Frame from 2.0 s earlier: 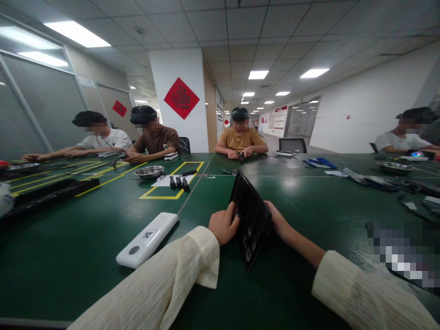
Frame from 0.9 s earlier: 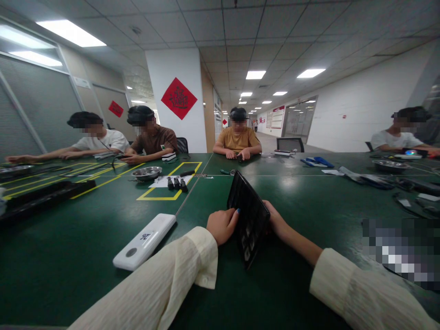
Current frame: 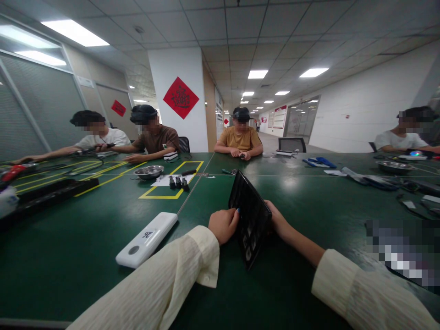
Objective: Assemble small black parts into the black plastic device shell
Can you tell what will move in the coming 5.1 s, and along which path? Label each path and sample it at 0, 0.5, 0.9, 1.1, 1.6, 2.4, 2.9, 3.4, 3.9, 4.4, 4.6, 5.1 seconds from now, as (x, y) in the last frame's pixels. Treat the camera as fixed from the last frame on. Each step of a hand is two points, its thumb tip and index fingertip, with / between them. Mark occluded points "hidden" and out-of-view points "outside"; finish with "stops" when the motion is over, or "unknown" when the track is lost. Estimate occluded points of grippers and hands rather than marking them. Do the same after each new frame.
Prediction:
left hand: (239, 211)/(235, 222) (238, 212)/(235, 219) (238, 210)/(235, 219) (238, 211)/(235, 219) (237, 209)/(234, 219) (238, 211)/(235, 218) (237, 210)/(234, 217) (237, 212)/(235, 211) stops

